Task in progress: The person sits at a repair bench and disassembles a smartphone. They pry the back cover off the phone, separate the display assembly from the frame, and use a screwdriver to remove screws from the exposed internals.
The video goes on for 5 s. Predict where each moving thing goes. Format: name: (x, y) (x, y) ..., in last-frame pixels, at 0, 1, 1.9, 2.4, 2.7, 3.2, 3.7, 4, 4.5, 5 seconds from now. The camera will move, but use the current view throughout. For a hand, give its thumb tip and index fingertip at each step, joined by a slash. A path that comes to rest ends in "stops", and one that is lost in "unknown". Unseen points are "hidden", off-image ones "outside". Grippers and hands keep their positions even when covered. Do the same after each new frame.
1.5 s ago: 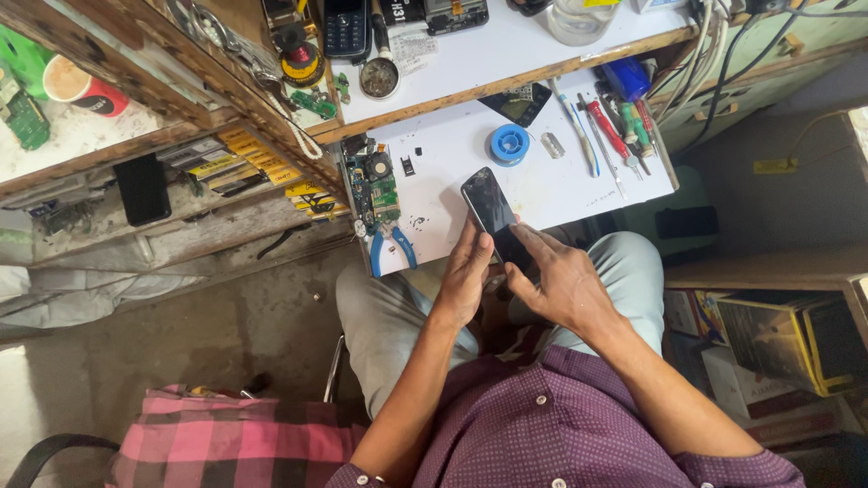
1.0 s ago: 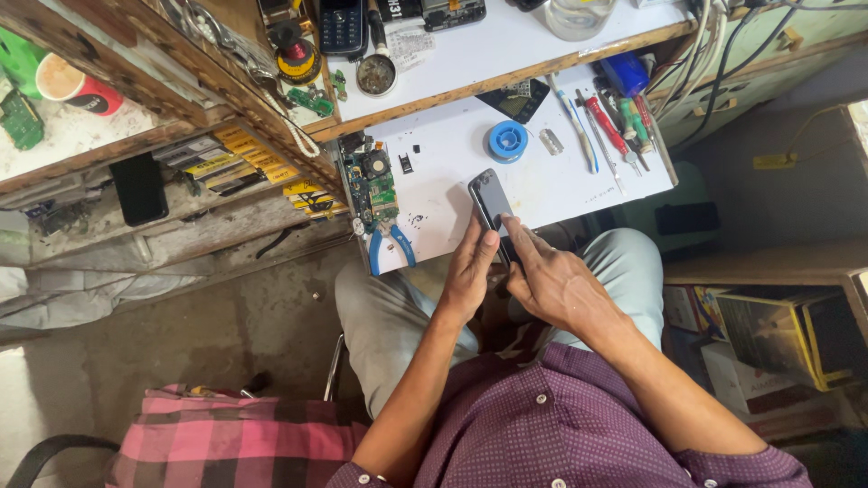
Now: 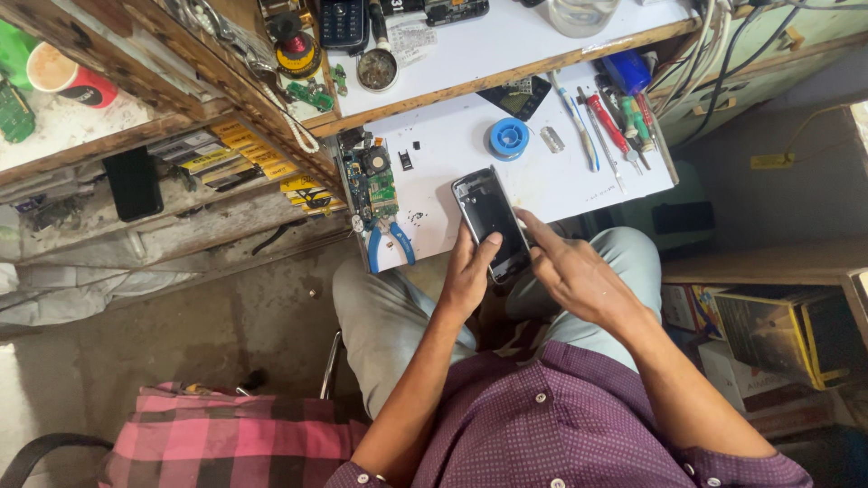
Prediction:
smartphone with hinged-open display: (491, 224) (503, 233) (503, 232) (510, 231) (508, 232) (505, 236) (503, 240) (499, 242) (495, 249) (492, 255)
left hand: (495, 237)/(489, 205) (502, 244)/(504, 227) (509, 249)/(508, 235) (511, 251)/(507, 236) (509, 251)/(506, 237) (520, 255)/(513, 241) (522, 261)/(517, 249) (520, 258)/(513, 248) (492, 244)/(486, 231) (492, 246)/(483, 233)
right hand: (537, 256)/(522, 206) (561, 258)/(544, 211) (554, 270)/(549, 233) (560, 266)/(566, 223) (554, 262)/(561, 224) (552, 267)/(552, 237) (548, 275)/(547, 245) (545, 276)/(544, 247) (542, 283)/(538, 255) (539, 285)/(537, 257)

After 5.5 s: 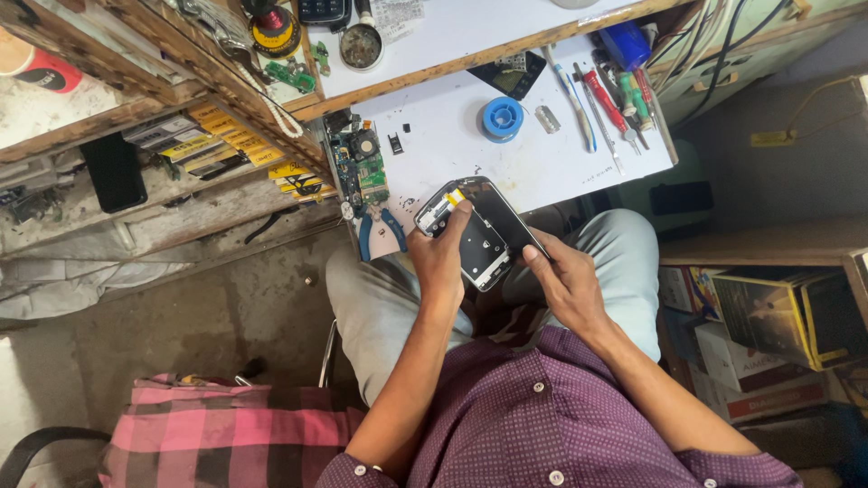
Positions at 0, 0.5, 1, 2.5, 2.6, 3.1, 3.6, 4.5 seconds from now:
smartphone with hinged-open display: (481, 230) (477, 235) (472, 238) (510, 253) (509, 253) (506, 250) (505, 251) (497, 219)
left hand: (465, 206)/(457, 195) (459, 206)/(451, 197) (454, 205)/(451, 199) (490, 229)/(479, 222) (489, 228)/(477, 224) (470, 233)/(478, 209) (475, 227)/(478, 209) (476, 203)/(469, 190)
right hand: (527, 249)/(520, 226) (520, 255)/(517, 233) (513, 259)/(513, 232) (578, 238)/(539, 241) (561, 242)/(537, 240) (536, 256)/(534, 231) (518, 302)/(514, 245) (542, 209)/(518, 199)

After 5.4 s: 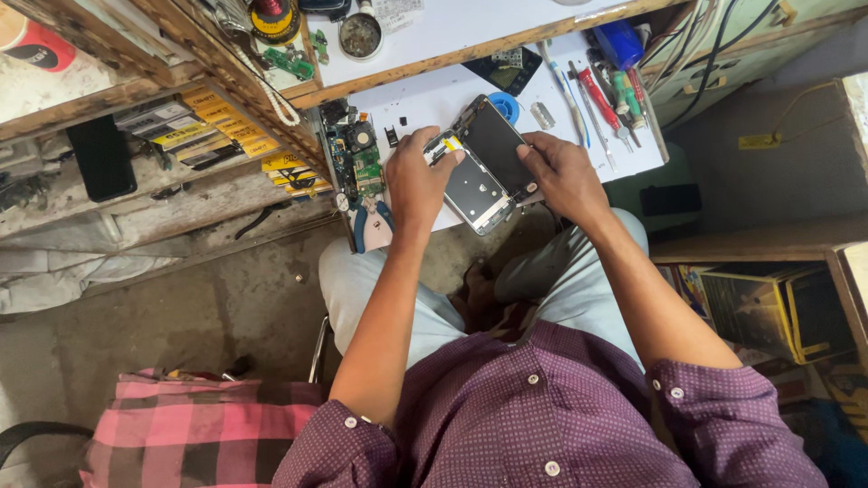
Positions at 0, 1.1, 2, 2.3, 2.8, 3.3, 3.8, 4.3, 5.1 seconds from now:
left hand: (459, 153)/(435, 126) (491, 229)/(500, 211) (491, 235)/(493, 199) (493, 231)/(490, 192) (495, 233)/(482, 187) (488, 222)/(478, 183) (491, 233)/(483, 188) (489, 236)/(485, 192) (480, 244)/(480, 201)
right hand: (521, 150)/(518, 144) (517, 173)/(521, 148) (509, 175)/(514, 144) (508, 166)/(511, 136) (506, 169)/(513, 137) (511, 165)/(519, 138) (530, 170)/(533, 146) (567, 195)/(570, 174) (672, 130)/(673, 122)

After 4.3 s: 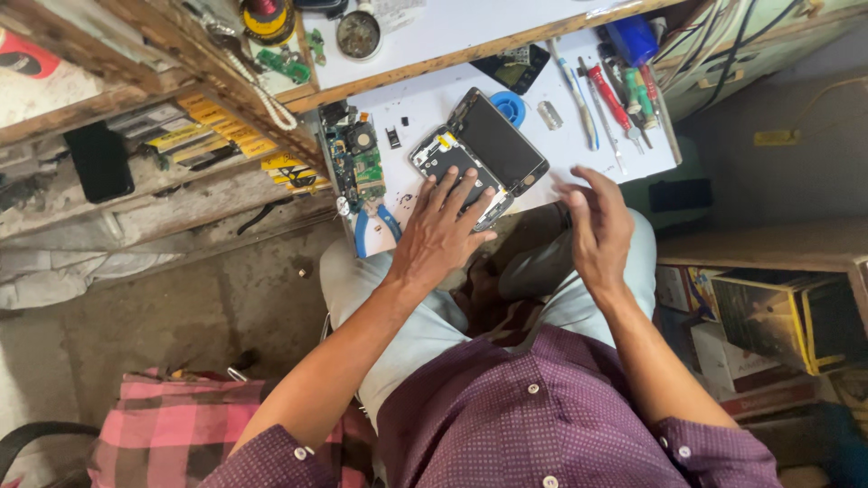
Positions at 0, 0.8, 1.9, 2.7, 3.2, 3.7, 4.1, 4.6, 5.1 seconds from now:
black charging cable with red leads: hidden hidden (704, 69) (701, 116) (589, 211) (531, 249) (579, 263) (557, 280) (522, 291)
left hand: (492, 236)/(488, 190) (483, 244)/(482, 200) (486, 242)/(485, 197) (490, 240)/(490, 195) (487, 239)/(487, 196) (488, 239)/(488, 193) (518, 276)/(517, 247) (517, 263)/(519, 259) (508, 278)/(513, 268)
right hand: (574, 194)/(577, 172) (686, 125)/(686, 116) (662, 90)/(666, 86) (689, 112)/(695, 96) (572, 193)/(562, 193) (529, 231)/(521, 236) (569, 254)/(559, 254) (634, 252)/(612, 245) (653, 255)/(685, 228)

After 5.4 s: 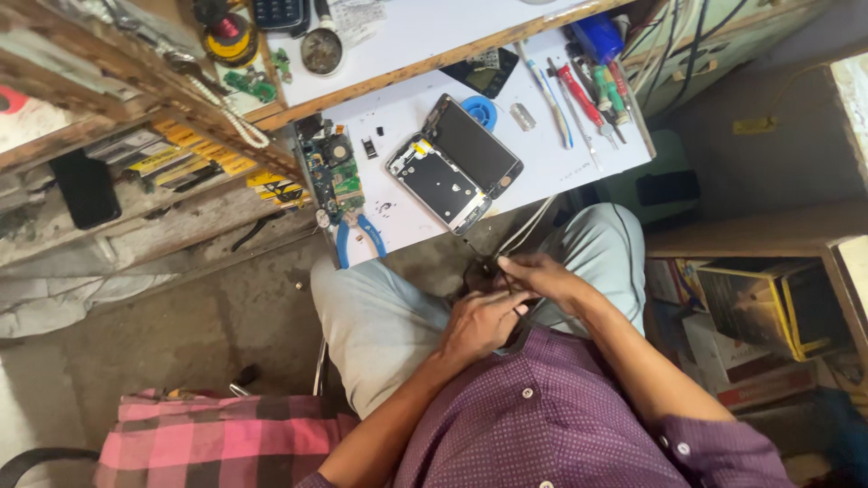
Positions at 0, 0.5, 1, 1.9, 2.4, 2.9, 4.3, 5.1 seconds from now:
black charging cable with red leads: (509, 285) (520, 296) (533, 306) (513, 269) (513, 274) (513, 260) (520, 270) (524, 273)
left hand: (518, 309)/(525, 293) (488, 280)/(493, 282) (479, 256)/(490, 253) (496, 278)/(498, 274) (495, 301)/(479, 275) (459, 241)/(451, 207) (454, 243)/(451, 216) (458, 244)/(458, 216)
right hand: (494, 255)/(489, 273) (524, 279)/(519, 260) (560, 331)/(541, 309) (495, 270)/(488, 258) (500, 261)/(488, 261) (486, 250)/(490, 237) (473, 241)/(476, 231) (477, 244)/(480, 234)

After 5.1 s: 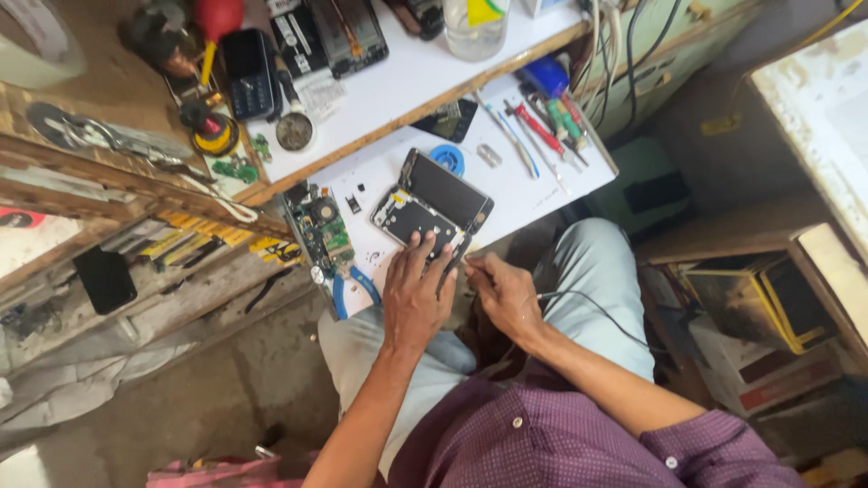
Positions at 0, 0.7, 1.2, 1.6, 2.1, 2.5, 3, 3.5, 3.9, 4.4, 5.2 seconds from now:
black charging cable with red leads: (522, 294) (524, 297) (527, 298) (537, 298) (553, 298) (557, 301) (510, 299) (510, 299) (491, 298) (554, 303) (554, 303)
left hand: (451, 274)/(447, 248) (452, 275)/(446, 249) (454, 275)/(446, 249) (452, 276)/(447, 248) (421, 234)/(379, 203) (425, 229)/(383, 198) (429, 228)/(385, 197) (430, 225)/(383, 192) (433, 224)/(384, 190) (443, 228)/(387, 200) (425, 207)/(385, 194)
right hand: (471, 272)/(472, 262) (470, 272)/(472, 263) (471, 273)/(473, 263) (475, 271)/(471, 255) (453, 273)/(449, 252) (446, 269)/(441, 252) (476, 217)/(514, 173) (501, 239)/(506, 222) (473, 267)/(477, 250) (451, 277)/(448, 238) (446, 276)/(446, 244)

